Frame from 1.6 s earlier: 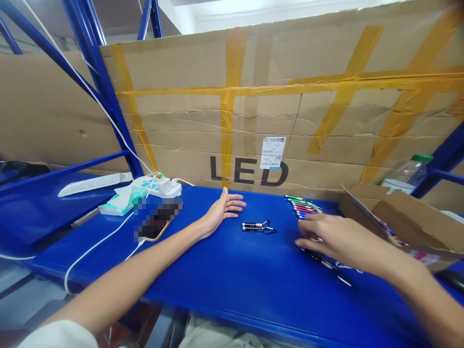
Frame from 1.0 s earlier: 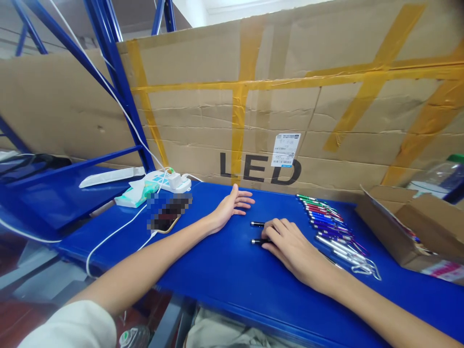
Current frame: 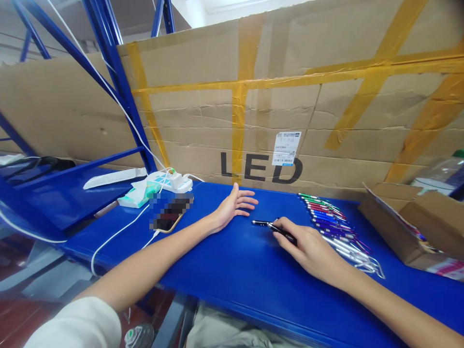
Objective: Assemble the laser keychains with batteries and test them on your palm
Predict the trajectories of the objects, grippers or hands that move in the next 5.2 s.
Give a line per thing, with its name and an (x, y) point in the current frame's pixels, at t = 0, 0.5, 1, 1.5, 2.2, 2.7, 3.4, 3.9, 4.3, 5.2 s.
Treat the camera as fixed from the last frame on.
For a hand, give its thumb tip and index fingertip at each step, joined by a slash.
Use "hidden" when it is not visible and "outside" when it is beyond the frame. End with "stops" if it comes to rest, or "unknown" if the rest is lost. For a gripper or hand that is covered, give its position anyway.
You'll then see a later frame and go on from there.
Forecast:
black laser keychain: (283, 233) (284, 234) (286, 232) (286, 231) (287, 234) (301, 241) (328, 262) hidden hidden hidden
black laser keychain: (262, 223) (262, 223) (262, 223) (262, 223) (262, 223) (262, 223) (262, 223) (261, 226) (272, 220) (272, 222)
right hand: (274, 232)/(272, 234) (275, 232)/(277, 236) (278, 231)/(279, 234) (280, 231)/(276, 231) (280, 232)/(282, 238) (294, 246)/(297, 249) (323, 270)/(333, 263) (264, 227)/(262, 228) (273, 224)/(268, 222) (272, 225)/(268, 224)

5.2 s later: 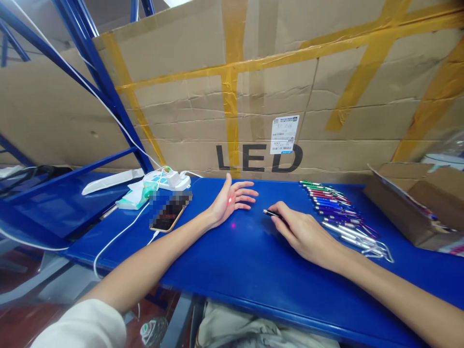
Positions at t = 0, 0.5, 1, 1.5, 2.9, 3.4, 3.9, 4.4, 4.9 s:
black laser keychain: (272, 214) (270, 213) (268, 214) (268, 217) (295, 253) (321, 252) (346, 252) stops
left hand: (231, 171)/(256, 184) (230, 171)/(255, 185) (231, 171)/(253, 187) (229, 171)/(253, 186) (245, 179)/(257, 192) (265, 209)/(266, 204) (260, 223)/(252, 224) (244, 214)/(240, 216) (248, 216)/(244, 218)
right hand: (272, 217)/(268, 216) (271, 218)/(266, 215) (271, 221)/(262, 216) (270, 218)/(261, 215) (292, 256)/(284, 252) unknown

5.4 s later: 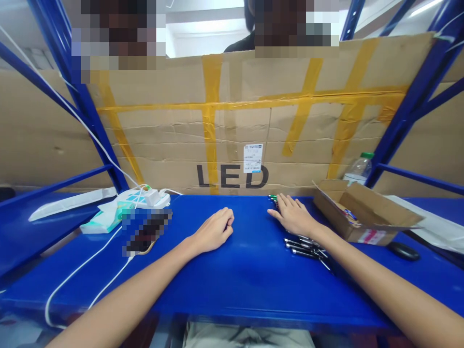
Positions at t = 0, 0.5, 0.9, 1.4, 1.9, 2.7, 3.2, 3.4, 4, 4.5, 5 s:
left hand: (228, 226)/(229, 227) (223, 226)/(228, 229) (227, 224)/(232, 229) (231, 224)/(236, 227) (229, 218)/(228, 221) (224, 227)/(231, 232) (241, 223)/(240, 221) (243, 220)/(236, 221) (218, 225)/(231, 217) (226, 225)/(235, 233) (218, 229)/(225, 235)
right hand: (268, 208)/(277, 197) (274, 219)/(277, 203) (281, 249)/(282, 219) (274, 232)/(271, 208) (244, 228)/(247, 237) (252, 245)/(248, 242) (257, 242)/(261, 250) (257, 231)/(257, 237) (270, 228)/(264, 232) (257, 230)/(249, 230) (264, 223)/(262, 227)

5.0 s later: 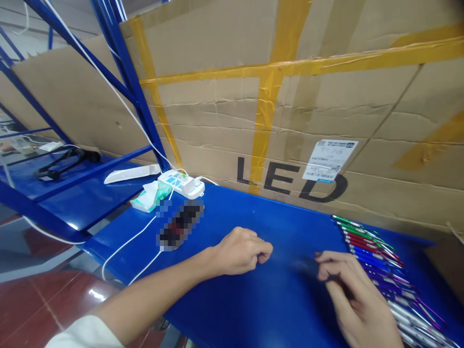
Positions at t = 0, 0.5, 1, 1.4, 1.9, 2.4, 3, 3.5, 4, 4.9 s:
left hand: (250, 251)/(259, 264) (268, 238)/(264, 255) (255, 244)/(242, 253) (263, 242)/(253, 261) (269, 237)/(284, 230) (256, 251)/(265, 274) (249, 252)/(262, 270) (274, 239)/(279, 241) (254, 246)/(247, 259) (283, 269)/(273, 269)
right hand: (323, 273)/(318, 278) (324, 277)/(330, 312) (315, 272)/(302, 283) (332, 278)/(330, 299) (342, 300)/(349, 334) (358, 282)/(338, 274) (378, 292)/(357, 278) (373, 309)/(360, 320) outside (394, 344)/(383, 320)

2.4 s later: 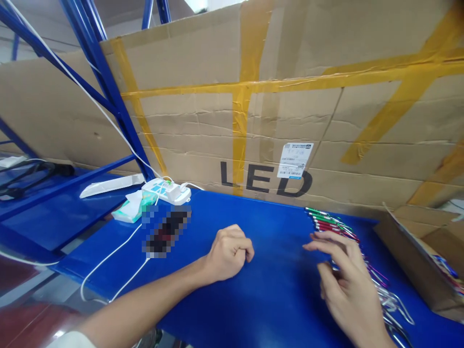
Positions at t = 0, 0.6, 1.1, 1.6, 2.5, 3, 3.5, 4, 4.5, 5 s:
left hand: (239, 245)/(248, 264) (234, 247)/(246, 261) (254, 231)/(258, 233) (237, 240)/(232, 253) (264, 257)/(255, 258) (250, 245)/(252, 246) (245, 241)/(251, 243) (243, 243)/(251, 246) (249, 240)/(256, 246) (254, 246)/(260, 248)
right hand: (320, 256)/(306, 253) (334, 261)/(318, 252) (333, 277)/(324, 287) (413, 306)/(395, 299) (354, 306)/(346, 290) (276, 252)/(273, 250) (282, 250)/(284, 245) (298, 251)/(294, 246) (319, 266)/(298, 244) unknown

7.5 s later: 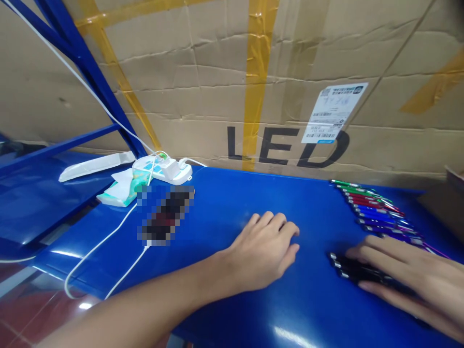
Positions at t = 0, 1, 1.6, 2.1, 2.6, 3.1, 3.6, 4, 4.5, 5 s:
black laser keychain: (351, 269) (337, 262) (320, 264) (311, 259) (293, 238) (308, 244) (300, 244) (305, 250) stops
black laser keychain: (357, 277) (345, 274) (331, 279) (323, 276) (301, 251) (337, 258) (342, 264) (348, 265) (345, 266) (345, 269)
black laser keychain: (346, 260) (335, 255) (317, 258) (309, 253) (292, 233) (308, 238) (298, 238) (303, 244) stops
left hand: (298, 247)/(295, 237) (326, 277)/(318, 237) (320, 277)/(310, 254) (317, 274)/(311, 251) (300, 251)/(293, 232) (317, 237)/(309, 231) (332, 258)/(326, 241) (271, 176)/(291, 195) (251, 172)/(297, 193) (250, 171)/(298, 193)
right hand: (359, 274)/(340, 256) (351, 279)/(337, 260) (339, 283)/(327, 268) (332, 279)/(325, 272) (311, 252)/(309, 251) (337, 254)/(326, 239) (340, 258)/(329, 268) (342, 261)/(316, 249) (337, 263)/(307, 246) (336, 265)/(305, 245)

